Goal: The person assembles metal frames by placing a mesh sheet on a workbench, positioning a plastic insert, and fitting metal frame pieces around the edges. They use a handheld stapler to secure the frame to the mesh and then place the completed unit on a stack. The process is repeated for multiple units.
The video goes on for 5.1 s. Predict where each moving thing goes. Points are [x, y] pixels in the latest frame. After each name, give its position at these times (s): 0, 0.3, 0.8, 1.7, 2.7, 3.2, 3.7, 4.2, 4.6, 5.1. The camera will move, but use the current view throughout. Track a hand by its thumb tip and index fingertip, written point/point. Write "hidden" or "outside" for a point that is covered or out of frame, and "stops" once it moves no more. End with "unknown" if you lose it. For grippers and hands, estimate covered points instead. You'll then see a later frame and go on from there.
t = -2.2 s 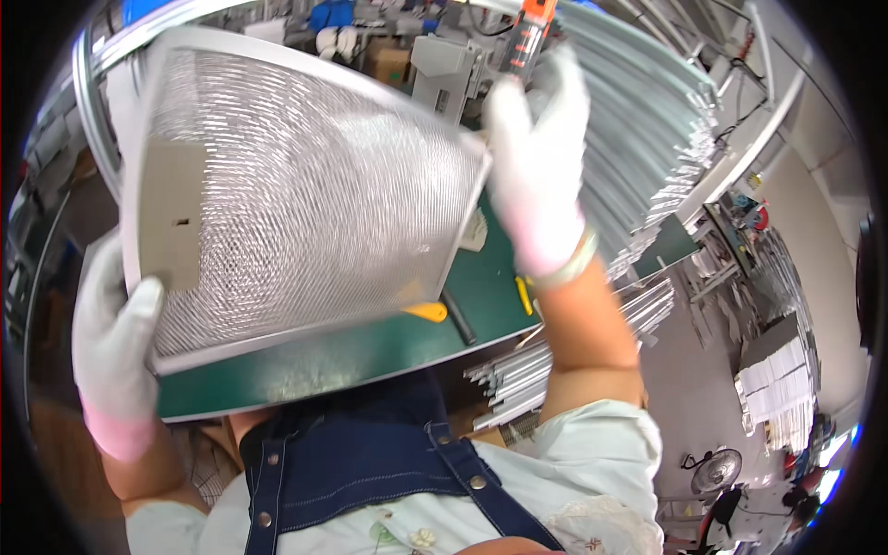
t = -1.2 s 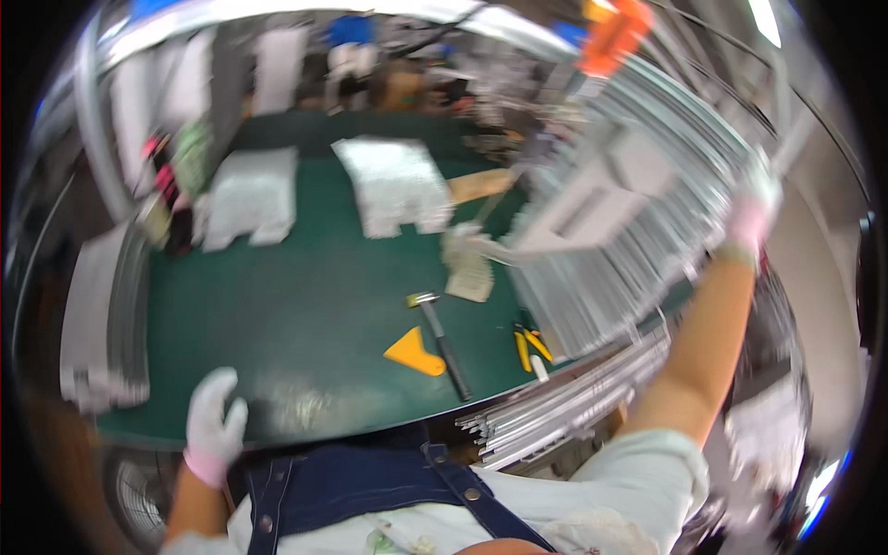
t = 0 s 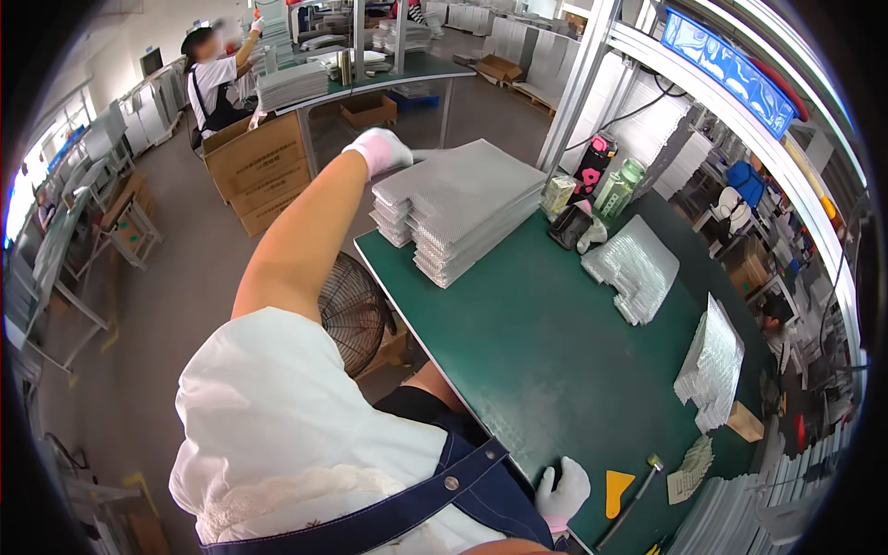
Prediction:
fine notched metal mesh sheet: [461, 180] [546, 171] [570, 390] stops
notched expanded metal mesh sheet: [634, 264] [634, 264] [634, 264] [654, 266] [641, 272] [644, 270] [654, 267] [655, 266] [638, 262] [653, 265]
left hand: [403, 164]/[399, 157] [474, 224]/[475, 203] [522, 423]/[506, 395] [635, 245]/[626, 233] [615, 243]/[613, 242] [613, 254]/[604, 242] [636, 252]/[622, 243] [643, 258]/[630, 249] [632, 291]/[625, 275] [635, 258]/[623, 244]
right hand: [550, 474]/[565, 463] [557, 475]/[573, 464] [539, 464]/[561, 448] [533, 470]/[558, 453] [533, 470]/[559, 453] [665, 321]/[679, 319] [664, 292]/[680, 290] [670, 300]/[686, 286] [659, 297]/[677, 282] [656, 302]/[674, 303]

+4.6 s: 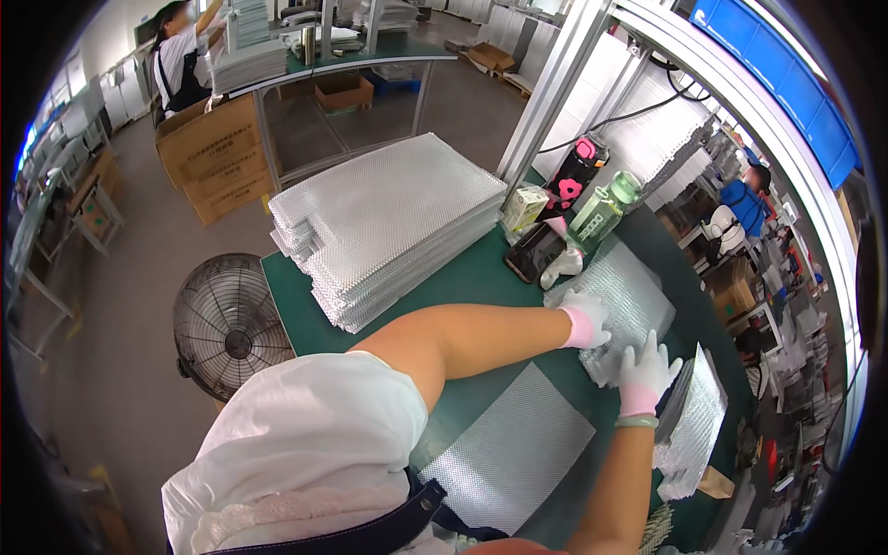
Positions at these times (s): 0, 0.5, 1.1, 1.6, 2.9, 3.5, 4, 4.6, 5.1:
notched expanded metal mesh sheet: [617, 302] [636, 307] [669, 275] [536, 477] [499, 468] stops
notched expanded metal mesh sheet: [697, 422] [697, 422] [697, 422] [697, 422] [697, 422] [697, 422] [697, 422] [776, 397] [576, 415]
left hand: [604, 341]/[598, 317] [614, 300]/[601, 279] [617, 257]/[623, 245] [483, 468]/[497, 421] [439, 478]/[439, 442] [435, 478]/[437, 435] [428, 485]/[461, 455] [432, 489]/[448, 456] [515, 511]/[550, 474]
right hand: [637, 352]/[663, 335] [633, 353]/[654, 355] [679, 352]/[690, 344] [535, 526]/[560, 522] [484, 532]/[520, 528] [484, 533]/[523, 528] [633, 474]/[655, 471] [763, 457]/[775, 446] outside/[544, 552]

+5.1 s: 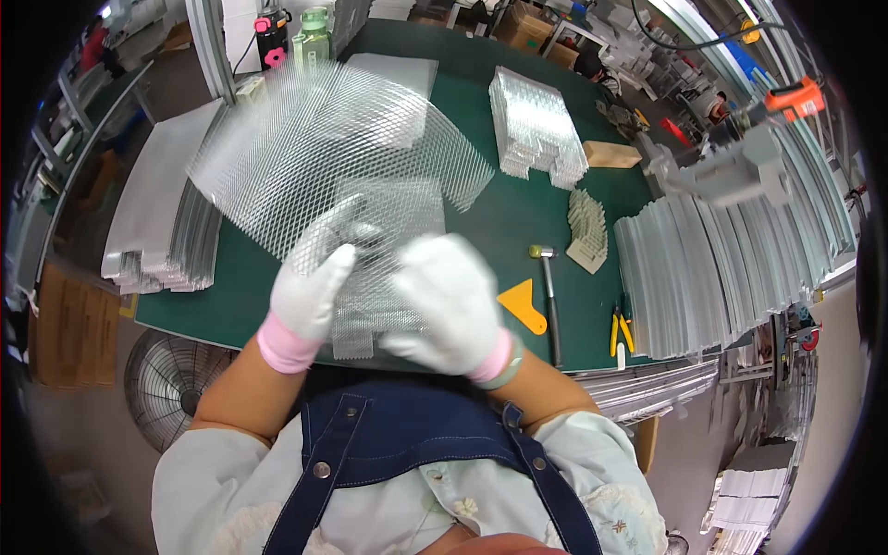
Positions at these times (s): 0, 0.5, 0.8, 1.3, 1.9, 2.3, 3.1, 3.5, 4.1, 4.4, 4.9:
notched expanded metal mesh sheet: [340, 160] [407, 259] [393, 266] [393, 263] [390, 264] [390, 264] [392, 263] [389, 270] [393, 262] [391, 301] [384, 301]
gray plastic latch insert: hidden hidden hidden hidden hidden hidden hidden hidden [569, 282] [604, 303] [399, 421]
left hand: [353, 251]/[361, 209] [363, 314]/[328, 278] [362, 315]/[330, 292] [358, 300]/[327, 288] [359, 299]/[330, 300] [356, 300]/[321, 296] [365, 315]/[343, 304] [376, 378]/[366, 346] [365, 376]/[365, 343] [360, 392]/[359, 368] [359, 362]/[372, 371]
right hand: [408, 313]/[415, 260] [447, 301]/[483, 268] [433, 295]/[463, 263] [432, 287]/[462, 260] [430, 283]/[459, 262] [429, 286]/[461, 265] [422, 318]/[440, 297] [408, 374]/[426, 336] [564, 289]/[580, 276] [605, 296]/[607, 290] [405, 422]/[402, 409]

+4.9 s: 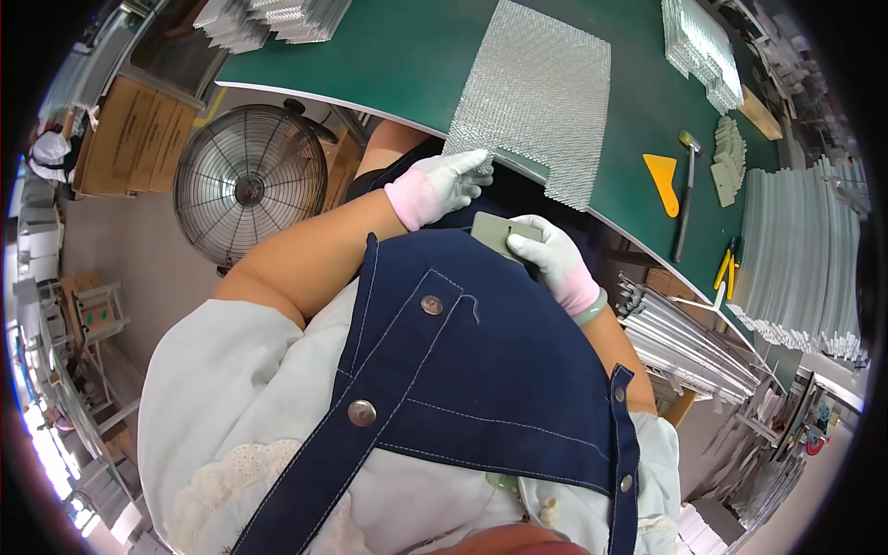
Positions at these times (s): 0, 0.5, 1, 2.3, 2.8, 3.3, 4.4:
notched expanded metal mesh sheet: [534, 100] [534, 103] [530, 105] [534, 101] [538, 105] [562, 94] [556, 116]
gray plastic latch insert: [502, 236] [512, 203] [511, 195] [505, 193] [505, 189] [543, 190] [539, 191]
left hand: [483, 152]/[489, 173] [483, 158]/[490, 167] [487, 159]/[501, 172] [486, 179]/[483, 189] [483, 176]/[482, 186] [535, 167]/[518, 170] [541, 159]/[570, 139]
right hand: [513, 237]/[509, 225] [523, 198]/[522, 198] [524, 192]/[517, 194] [562, 194]/[549, 193] [555, 196]/[545, 194] [591, 217]/[551, 225] [547, 189]/[520, 200]

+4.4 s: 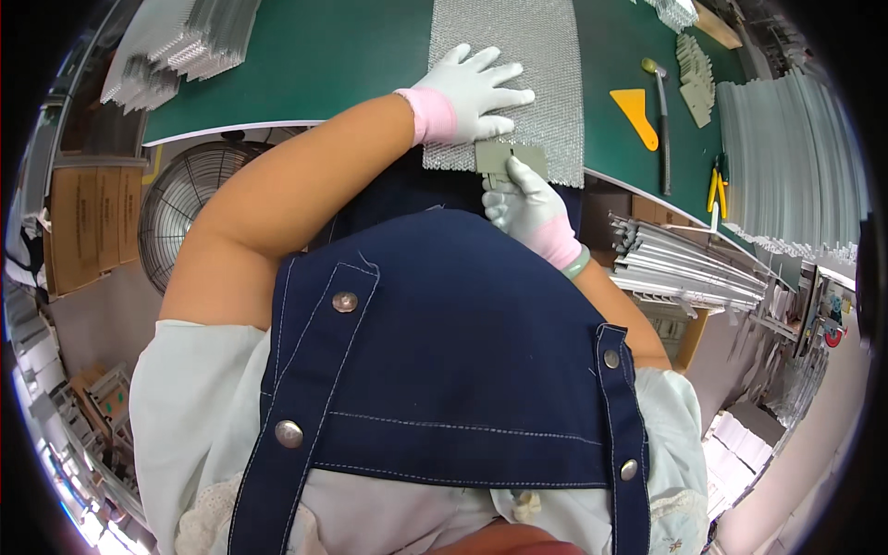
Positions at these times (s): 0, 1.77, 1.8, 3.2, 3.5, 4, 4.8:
notched expanded metal mesh sheet: [506, 76] [523, 73] [523, 76] [527, 91] [526, 92] [528, 97] [526, 109]
gray plastic latch insert: [509, 162] [530, 157] [530, 161] [536, 175] [534, 180] [533, 174] [537, 189]
left hand: [501, 125]/[526, 95] [523, 120]/[538, 82] [523, 125]/[538, 87] [542, 146]/[546, 96] [536, 147]/[546, 102] [537, 143]/[549, 101] [539, 148]/[551, 111]
right hand: [516, 156]/[490, 173] [533, 149]/[512, 147] [533, 154]/[513, 152] [541, 164]/[526, 160] [536, 174]/[522, 171] [536, 168]/[522, 162] [540, 178]/[526, 177]

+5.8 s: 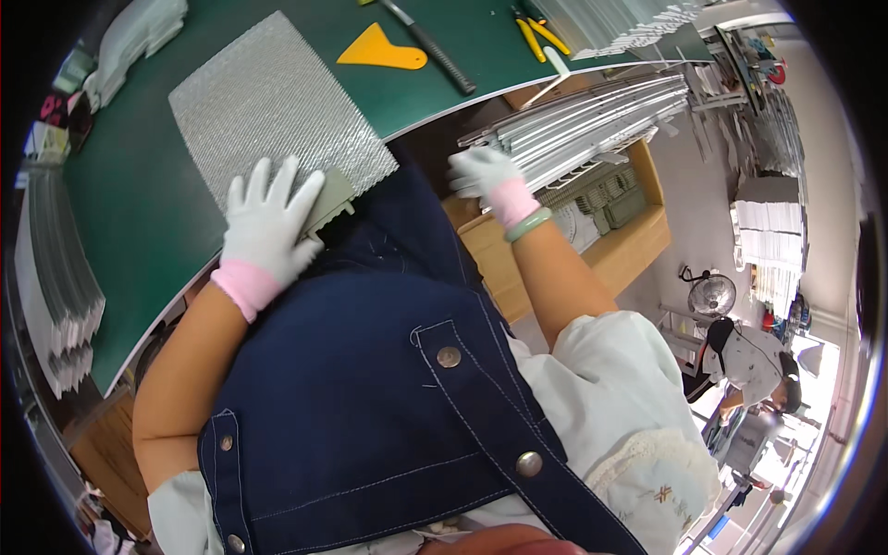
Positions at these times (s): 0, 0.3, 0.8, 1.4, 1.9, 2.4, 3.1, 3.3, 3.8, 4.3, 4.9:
notched expanded metal mesh sheet: [277, 122] [264, 100] [264, 100] [264, 100] [264, 100] [255, 140] [259, 152] [264, 151] [254, 156] [245, 160] [245, 163]
gray plastic latch insert: [326, 200] [326, 200] [326, 200] [326, 200] [326, 200] [282, 227] [294, 236] [300, 229] [280, 236] [268, 243] [271, 241]
bendable metal frame strip: hidden [561, 175] [315, 157] [343, 289] [309, 291] [315, 296] [321, 289] [314, 270] [300, 275] stops
left hand: [306, 241]/[310, 170] [299, 205]/[287, 129] [73, 260]/[152, 244] [244, 269]/[232, 252] [212, 276]/[209, 286] [222, 274]/[236, 272] [240, 288]/[251, 287] [250, 283]/[257, 267] [224, 285]/[230, 268] [210, 289]/[219, 281] [217, 288]/[223, 273]
right hand: [454, 164]/[459, 170] [526, 182]/[524, 191] [536, 116]/[509, 121] [373, 151]/[361, 101] [343, 177]/[353, 134] [354, 190]/[355, 191] [353, 198]/[355, 199] [355, 190]/[357, 189] [344, 207]/[346, 206] [341, 223]/[354, 226] [335, 214]/[341, 214]

